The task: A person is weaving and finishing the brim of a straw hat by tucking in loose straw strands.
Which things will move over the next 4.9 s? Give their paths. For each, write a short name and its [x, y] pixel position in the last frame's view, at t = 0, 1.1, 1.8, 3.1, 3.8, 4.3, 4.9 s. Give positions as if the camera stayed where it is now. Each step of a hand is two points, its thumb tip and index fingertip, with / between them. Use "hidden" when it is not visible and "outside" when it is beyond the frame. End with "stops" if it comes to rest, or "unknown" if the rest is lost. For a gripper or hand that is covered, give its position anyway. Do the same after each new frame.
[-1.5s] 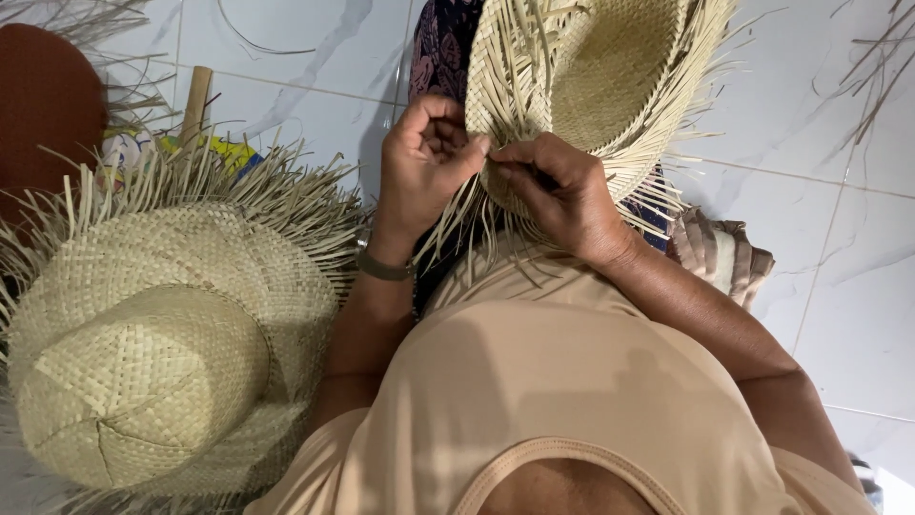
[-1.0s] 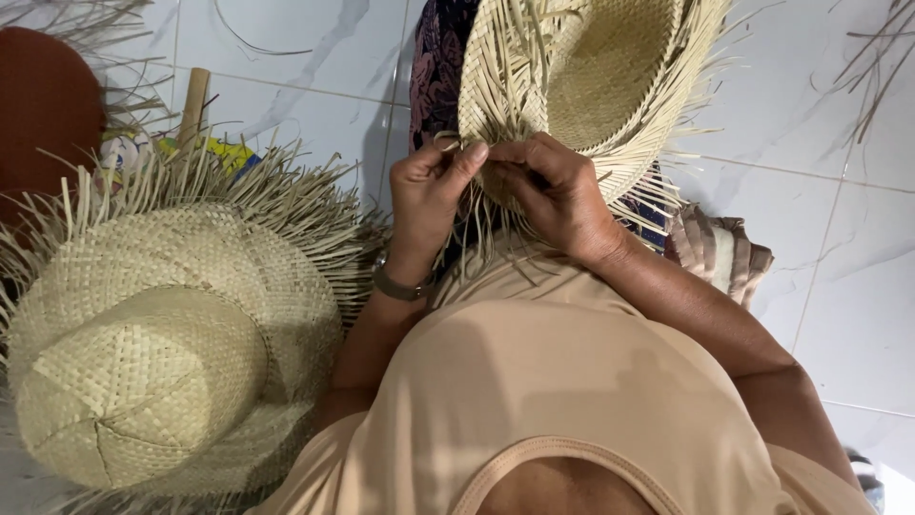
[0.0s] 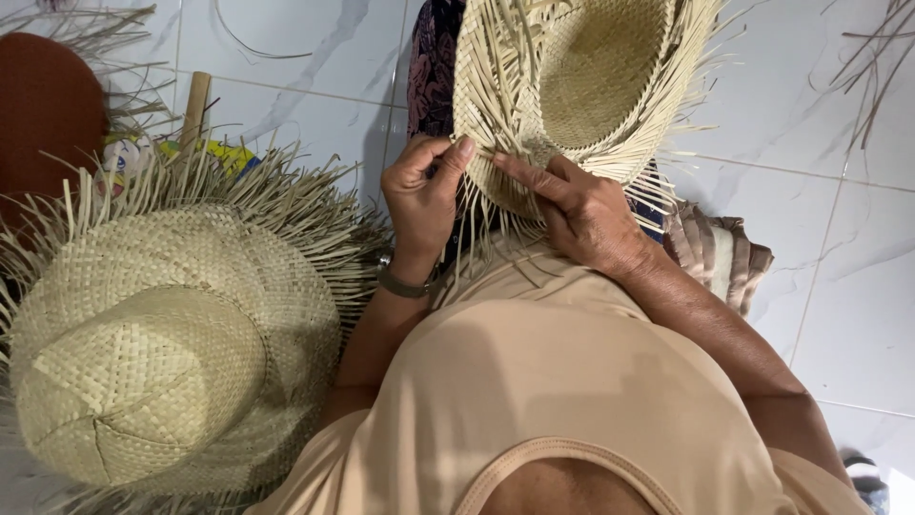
left hand: [472, 140]/[470, 154] [460, 123]/[467, 138] [466, 137]/[465, 133] [465, 157]/[465, 136] [465, 159]/[466, 131] [281, 511]/outside [458, 160]/[467, 149]
right hand: [547, 187]/[502, 157] [549, 190]/[508, 160] [528, 179]/[497, 160] [519, 177]/[495, 163] [512, 175]/[499, 164] [503, 176]/[502, 172] [500, 175]/[499, 164]

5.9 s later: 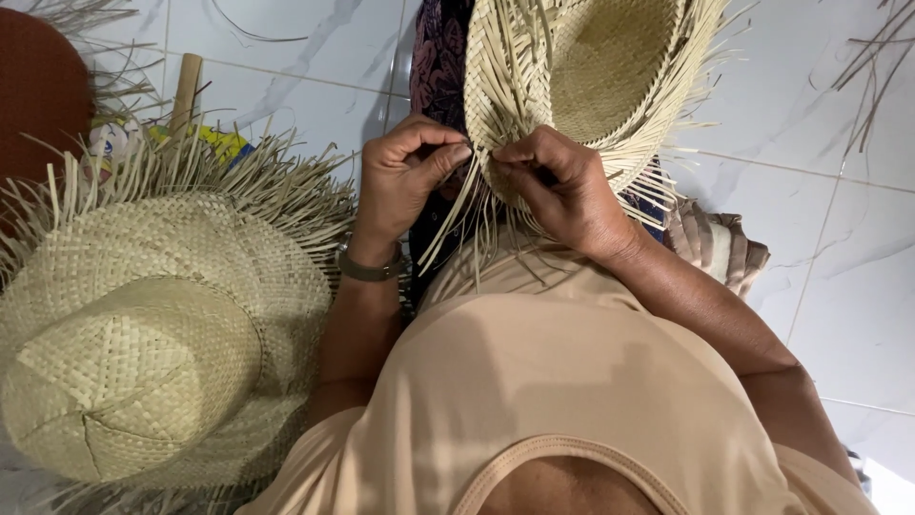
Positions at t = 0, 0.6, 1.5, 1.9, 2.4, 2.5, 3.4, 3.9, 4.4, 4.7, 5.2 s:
left hand: [467, 151]/[460, 138] [464, 144]/[452, 114] [475, 141]/[475, 167] [473, 141]/[471, 173] [441, 133]/[464, 155] [453, 144]/[466, 146] [487, 135]/[480, 144] [477, 139]/[478, 139] [488, 148]/[481, 146] [487, 149]/[482, 142] [481, 167]/[484, 140]
right hand: [504, 169]/[502, 162] [504, 168]/[493, 151] [533, 186]/[493, 161] [579, 207]/[539, 177] [591, 210]/[555, 182] [588, 211]/[552, 183] [552, 201]/[522, 186] [544, 185]/[514, 169] [539, 184]/[510, 167] stops

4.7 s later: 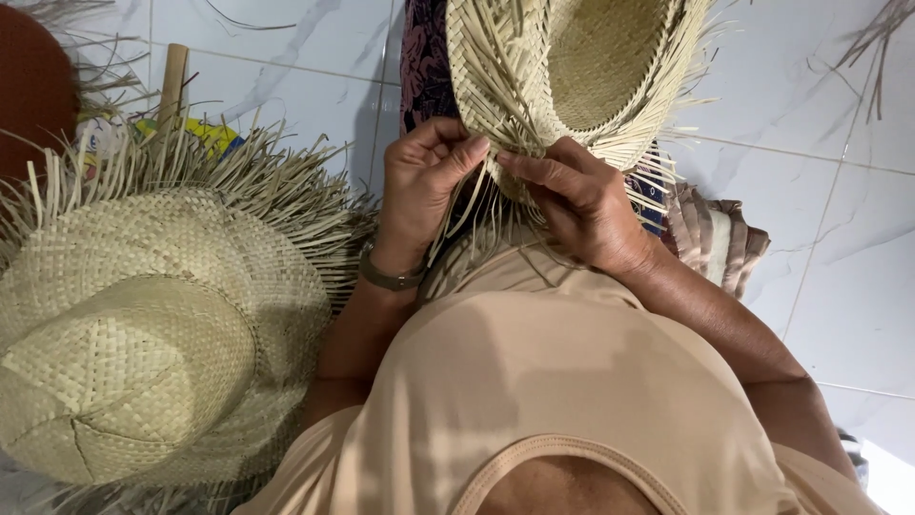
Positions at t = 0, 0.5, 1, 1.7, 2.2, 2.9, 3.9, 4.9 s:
left hand: [482, 142]/[478, 135] [476, 161]/[479, 133] [479, 164]/[477, 137] [441, 313]/[456, 275] [460, 155]/[464, 137] [460, 157]/[472, 156] [462, 150]/[461, 141] [459, 154]/[460, 142]
right hand: [533, 178]/[505, 158] [532, 182]/[506, 163] [530, 171]/[507, 161] [506, 165]/[501, 158] [497, 166]/[498, 155] [502, 164]/[501, 154] [502, 166]/[503, 155] [497, 169]/[495, 159]

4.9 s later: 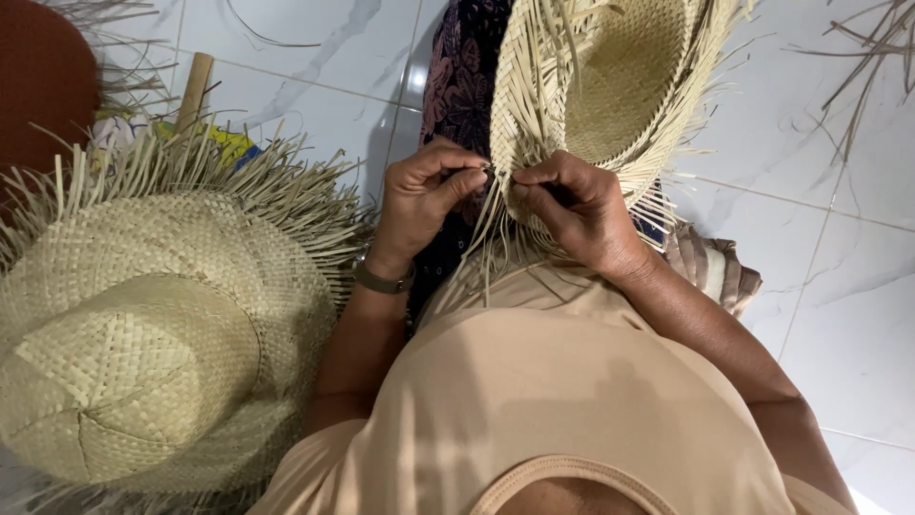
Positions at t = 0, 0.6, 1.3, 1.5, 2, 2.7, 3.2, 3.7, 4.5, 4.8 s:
straw hat with partly tucked brim: [618, 86] [618, 78] [587, 55] [563, 51] [536, 75] [552, 92] [551, 89] [536, 87] [547, 83] [538, 81]
left hand: [480, 174]/[481, 162] [462, 156]/[456, 166] [421, 135]/[438, 163] [401, 136]/[422, 152] [436, 173]/[433, 153] [437, 178]/[439, 137] [444, 142]/[454, 152] [451, 149]/[450, 133] [468, 152]/[463, 136] [446, 157]/[454, 141]
right hand: [516, 191]/[516, 182] [520, 192]/[501, 167] [509, 194]/[465, 164] [534, 213]/[482, 191] [614, 168]/[603, 126] [509, 194]/[476, 168] [509, 189]/[477, 164] [525, 178]/[489, 153] [508, 188]/[485, 160] [510, 185]/[480, 166]

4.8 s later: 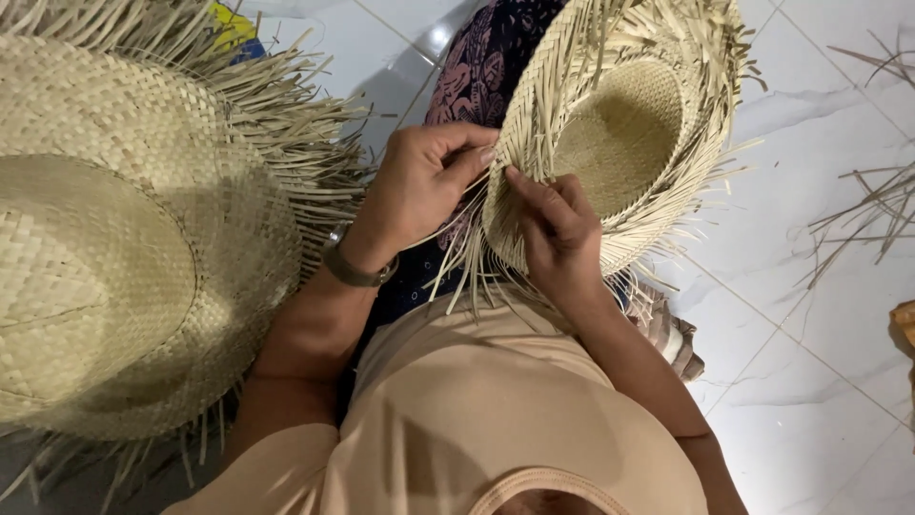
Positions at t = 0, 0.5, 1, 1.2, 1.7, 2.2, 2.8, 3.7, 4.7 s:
straw hat with partly tucked brim: [615, 126] [620, 125] [630, 130] [637, 132] [638, 131] [649, 136] [638, 123] [632, 115] [609, 118]
left hand: [487, 150]/[503, 138] [492, 163]/[509, 145] [501, 170]/[523, 143] [494, 182]/[511, 103] [484, 137]/[521, 112] [514, 220]/[529, 220] [502, 159]/[504, 152] [512, 154]/[498, 113] [463, 133]/[470, 145]
right hand: [521, 204]/[509, 173] [519, 207]/[516, 180] [535, 200]/[531, 180] [534, 200]/[531, 186] [534, 197]/[539, 199] [534, 194]/[536, 183] [527, 191]/[529, 177] [512, 192]/[511, 175] [515, 216]/[479, 165]

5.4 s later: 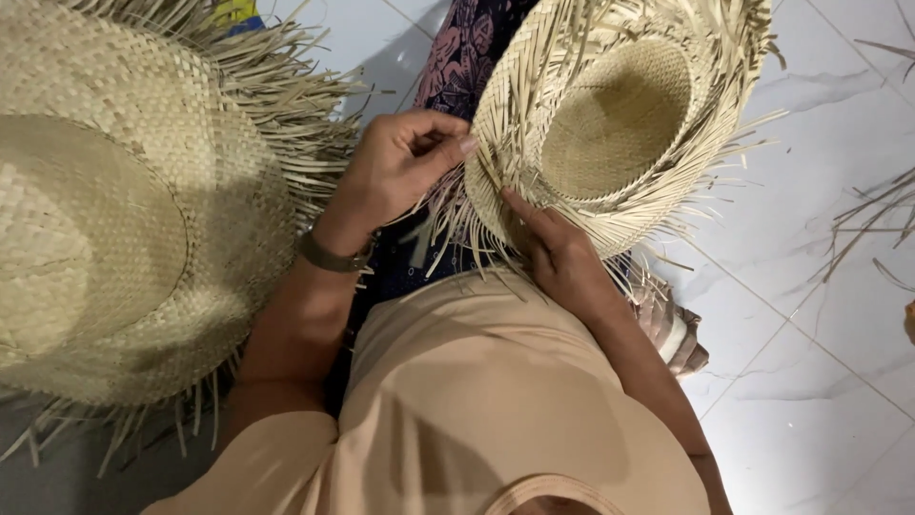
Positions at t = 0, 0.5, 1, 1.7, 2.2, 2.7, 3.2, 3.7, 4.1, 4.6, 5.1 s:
straw hat with partly tucked brim: [618, 114] [625, 115] [629, 115] [628, 120] [637, 120] [633, 127] [644, 129] [642, 137] [653, 136] stops
left hand: [469, 139]/[476, 135] [492, 136]/[489, 142] [492, 137]/[498, 129] [489, 144]/[489, 126] [497, 153]/[499, 132] [484, 148]/[502, 126] [489, 154]/[503, 131] [425, 365]/[466, 359] [491, 156]/[508, 144] [497, 183]/[502, 180] [501, 152]/[503, 145]
right hand: [537, 246]/[503, 193] [564, 228]/[561, 193] [524, 209]/[506, 160] [520, 203]/[499, 163] [524, 204]/[508, 166] [527, 190]/[509, 162] [524, 189]/[514, 165] [510, 184]/[516, 188] [520, 185]/[522, 181] [518, 188]/[521, 181] [522, 183]/[520, 169]

